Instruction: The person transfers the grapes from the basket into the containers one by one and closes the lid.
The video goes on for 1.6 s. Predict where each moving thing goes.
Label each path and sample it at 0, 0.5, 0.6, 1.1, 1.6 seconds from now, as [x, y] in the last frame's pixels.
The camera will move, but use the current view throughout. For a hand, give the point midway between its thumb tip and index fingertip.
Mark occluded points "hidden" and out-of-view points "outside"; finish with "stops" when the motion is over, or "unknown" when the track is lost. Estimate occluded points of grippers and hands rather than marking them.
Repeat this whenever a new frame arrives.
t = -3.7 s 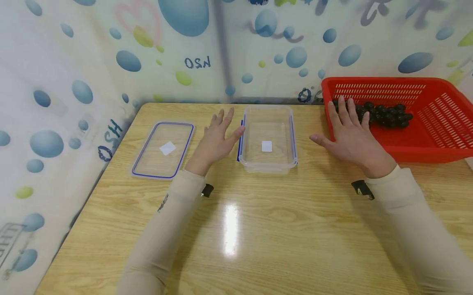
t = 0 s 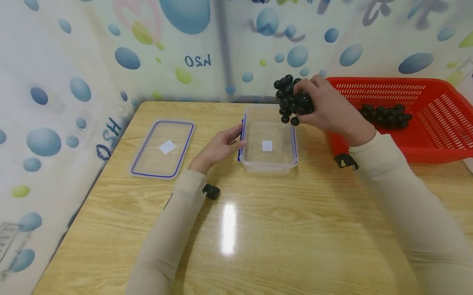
bunch of dark grapes: [292, 99] [265, 118] [263, 119] [261, 125] [259, 125]
right hand: [294, 104] [266, 119] [264, 121] [261, 127] [259, 131]

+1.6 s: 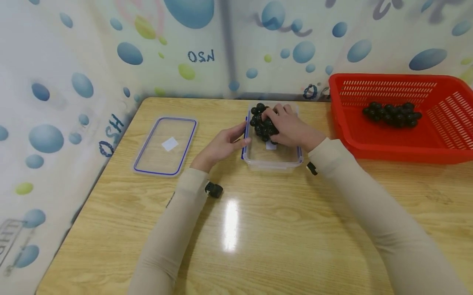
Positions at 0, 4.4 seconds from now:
bunch of dark grapes: [392, 114] [398, 80]
right hand: [263, 129] [398, 77]

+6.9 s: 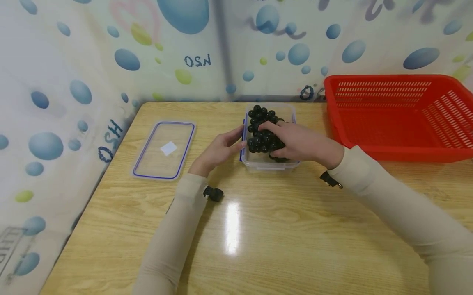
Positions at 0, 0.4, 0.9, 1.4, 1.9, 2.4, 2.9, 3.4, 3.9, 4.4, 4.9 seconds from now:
bunch of dark grapes: [266, 143] [266, 149] [264, 152] [265, 153] [266, 154] [264, 155] [262, 154] [262, 155] [281, 150] stops
right hand: [262, 143] [260, 148] [257, 154] [253, 150] [255, 150] [253, 150] [252, 147] [253, 147] [240, 129] [190, 137] [185, 144]

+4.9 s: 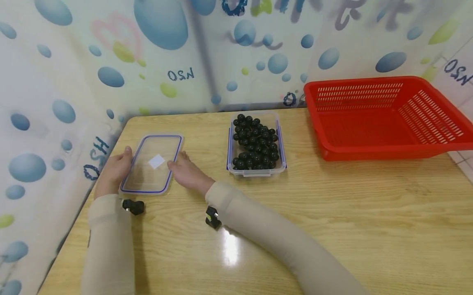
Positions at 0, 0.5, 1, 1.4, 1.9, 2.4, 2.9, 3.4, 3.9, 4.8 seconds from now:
clear plastic lid with blue rim: [152, 163] [157, 163] [168, 148] [198, 134] [247, 133] [259, 134] [257, 124] [258, 106] [256, 95] [255, 107]
left hand: [122, 150] [126, 150] [133, 134] [163, 124] [212, 119] [226, 120] [225, 113] [221, 100] [215, 98] [200, 107]
right hand: [170, 155] [171, 155] [183, 139] [210, 122] [262, 115] [276, 116] [284, 104] [292, 93] [291, 89] [300, 97]

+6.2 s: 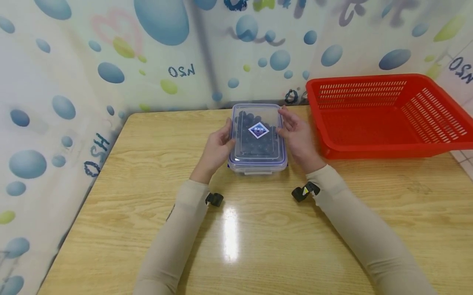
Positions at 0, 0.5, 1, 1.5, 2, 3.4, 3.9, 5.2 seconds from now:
left hand: [230, 129] [229, 130] [230, 131] [230, 134] [230, 135] [231, 139] [230, 139] [228, 135]
right hand: [275, 119] [275, 120] [276, 122] [275, 123] [275, 123] [279, 128] [277, 125] [277, 125]

